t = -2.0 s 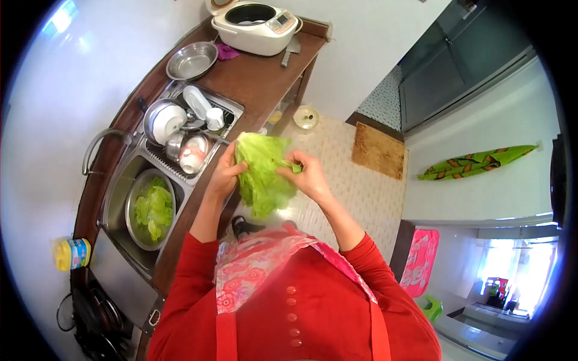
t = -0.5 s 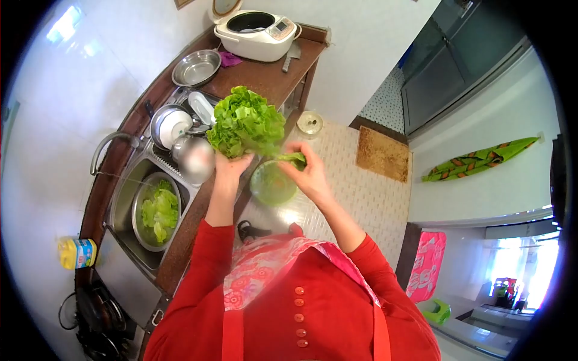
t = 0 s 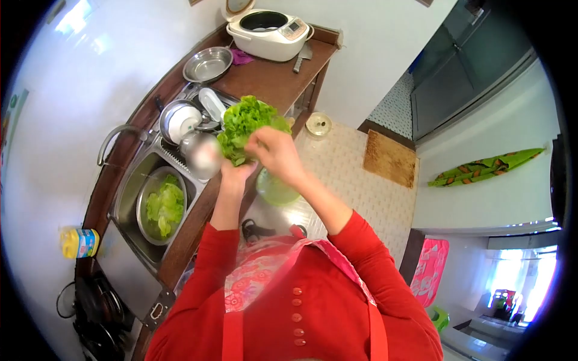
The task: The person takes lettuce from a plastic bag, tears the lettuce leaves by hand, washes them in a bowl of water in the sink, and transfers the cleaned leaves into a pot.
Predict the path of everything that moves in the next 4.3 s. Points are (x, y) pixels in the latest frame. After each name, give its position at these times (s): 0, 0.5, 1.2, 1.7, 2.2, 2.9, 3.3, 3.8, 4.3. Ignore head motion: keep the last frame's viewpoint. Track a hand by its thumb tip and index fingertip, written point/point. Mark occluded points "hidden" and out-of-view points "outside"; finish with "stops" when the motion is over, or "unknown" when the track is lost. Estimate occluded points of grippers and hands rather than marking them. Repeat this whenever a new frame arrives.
head of green lettuce: (250, 128) (241, 133) (249, 148) (242, 163) (235, 166) (239, 150) (230, 153) (204, 165) (198, 210)
handful of torn lettuce scraps: (292, 148) (281, 137) (289, 170) (293, 173) (297, 175) (296, 185) (296, 190) (296, 177) (278, 175)
left hand: (224, 139)/(239, 130) (220, 144)/(231, 133) (214, 149)/(230, 137) (211, 150)/(225, 140) (201, 153)/(216, 138) (210, 140)/(208, 138) (202, 146)/(200, 146) (168, 168)/(178, 161) (162, 199)/(173, 187)
right hand: (249, 149)/(253, 141) (268, 133)/(269, 129) (275, 168)/(281, 168) (255, 166)/(261, 161) (303, 162)/(297, 162) (247, 186)/(259, 164) (290, 180)/(290, 178) (292, 178)/(294, 174) (281, 179)/(284, 168)

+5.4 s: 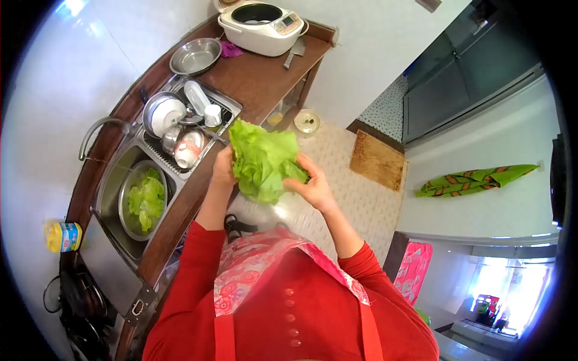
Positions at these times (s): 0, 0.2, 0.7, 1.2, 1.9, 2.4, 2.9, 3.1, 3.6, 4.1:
head of green lettuce: (264, 161) (257, 166) (260, 179) (267, 195) (270, 194) (258, 184) (258, 192) (259, 191) (253, 190) (246, 174)
handful of torn lettuce scraps: hidden hidden hidden hidden (302, 201) (311, 198) (288, 177) (289, 182) (296, 191) (303, 200)
left hand: (227, 132)/(251, 128) (222, 130)/(253, 130) (228, 154)/(250, 139) (248, 158)/(265, 161) (261, 158)/(264, 157) (239, 150)/(238, 149) (254, 159)/(242, 152) (254, 156)/(242, 151) (252, 154)/(245, 152) (218, 142)/(228, 144)
right hand: (285, 183)/(288, 156) (276, 190)/(280, 165) (297, 177)/(294, 176) (295, 156)/(289, 153) (294, 187)/(292, 190) (308, 190)/(302, 191) (275, 181)/(281, 176) (273, 179)/(277, 179) (266, 205)/(270, 198) (296, 190)/(290, 190)

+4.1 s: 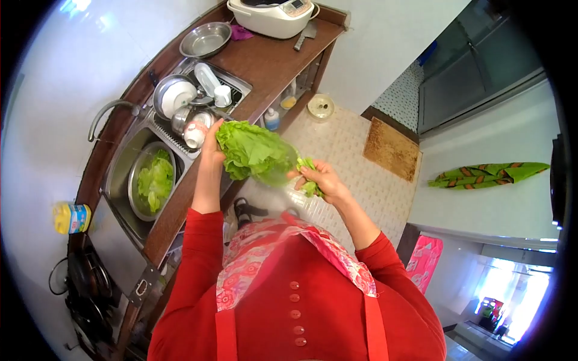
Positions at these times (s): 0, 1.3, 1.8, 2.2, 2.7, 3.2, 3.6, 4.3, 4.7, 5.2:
head of green lettuce: (253, 151) (242, 144) (243, 160) (249, 158) (257, 158) (222, 142) (186, 169) (194, 220) (224, 206) (185, 232)
handful of torn lettuce scraps: (309, 178) (315, 165) (306, 167) (297, 154) (292, 157) (286, 160) (299, 173) (275, 158) hidden hidden
left hand: (224, 119)/(235, 121) (237, 136)/(253, 130) (230, 140)/(242, 122) (239, 127)/(259, 118) (245, 134)/(261, 121) (230, 127)/(237, 123) (190, 153)/(198, 146) (165, 199)/(179, 190) (191, 181)/(209, 166) (172, 204)/(170, 190)
right hand: (302, 167)/(296, 167) (314, 151)/(308, 145) (296, 163)/(294, 148) (279, 158)/(281, 151) (297, 140)/(294, 126) (303, 148)/(300, 148) (306, 157)/(301, 160) (290, 149)/(291, 146) (240, 169)/(235, 167) (175, 209)/(183, 200)

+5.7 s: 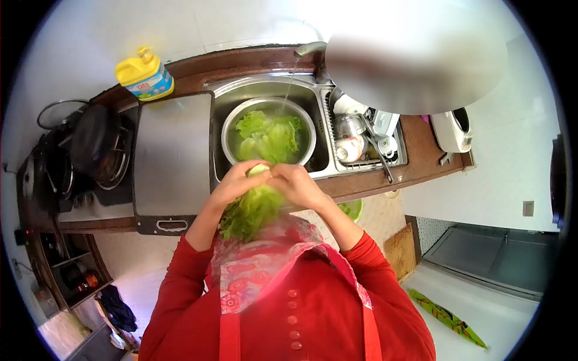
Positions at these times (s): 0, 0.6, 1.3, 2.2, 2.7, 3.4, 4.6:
head of green lettuce: (253, 204) (250, 163) (267, 148) (273, 156) (270, 161) (262, 162) (240, 169)
bunch of large lettuce leaves: hidden hidden hidden hidden (316, 153) (307, 159) (279, 165)
left hand: (267, 174)/(270, 168) (244, 127)/(251, 128) (255, 111)/(265, 114) (254, 126)/(260, 119) (259, 129)/(265, 125) (272, 124)/(269, 122) (238, 136)/(246, 136)
right hand: (271, 182)/(273, 177) (278, 121)/(277, 112) (273, 118)/(272, 123) (273, 120)/(270, 124) (273, 139)/(265, 134) (275, 139)/(270, 133) (259, 153)/(253, 144)

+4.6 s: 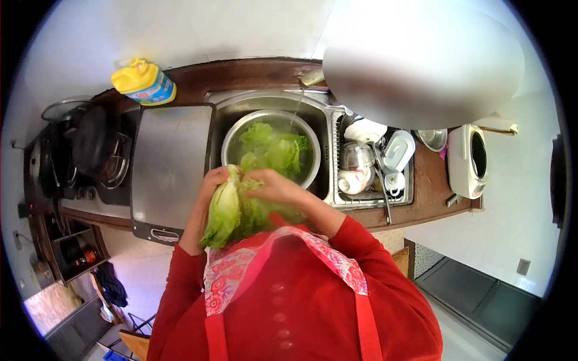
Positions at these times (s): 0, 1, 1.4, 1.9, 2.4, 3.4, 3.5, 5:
head of green lettuce: (227, 208) (236, 195) (235, 199) (193, 202) (224, 188) (257, 178) (258, 177) (366, 299)
bunch of large lettuce leaves: (266, 209) (276, 200) (276, 200) (266, 199) (259, 167) hidden hidden hidden
left hand: (229, 171)/(239, 169) (237, 165)/(237, 159) (242, 168)/(245, 168) (167, 171)/(182, 163) (213, 151)/(218, 142) (242, 149)/(248, 135) (247, 149)/(252, 134) (348, 256)/(346, 251)
right hand: (246, 197)/(242, 183) (249, 189)/(254, 168) (250, 189)/(248, 178) (261, 184)/(259, 175) (241, 162)/(243, 142) (255, 160)/(252, 156) (248, 170)/(247, 163) (372, 287)/(372, 287)

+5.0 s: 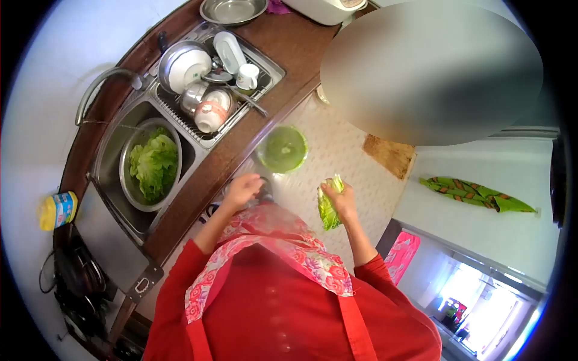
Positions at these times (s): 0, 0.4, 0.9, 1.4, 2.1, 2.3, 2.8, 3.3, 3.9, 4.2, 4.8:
head of green lettuce: (331, 204) (275, 168) (157, 200) hidden hidden hidden hidden hidden hidden hidden hidden
pile of loose lettuce leaves: (154, 165) (154, 165) (154, 165) (158, 169) (147, 174) (148, 173) (143, 167) (148, 167) (138, 173) (138, 168) (150, 169)
left hand: (258, 182)/(258, 177) (116, 358)/(96, 347) unknown
right hand: (324, 187)/(326, 186) (257, 154)/(263, 153) (141, 196)/(148, 192) (159, 164)/(156, 141) (149, 178)/(139, 168) (157, 172)/(144, 161) (136, 171)/(128, 162) (142, 168)/(132, 157) (143, 168)/(131, 162) (142, 169)/(129, 163) (142, 169)/(146, 158)

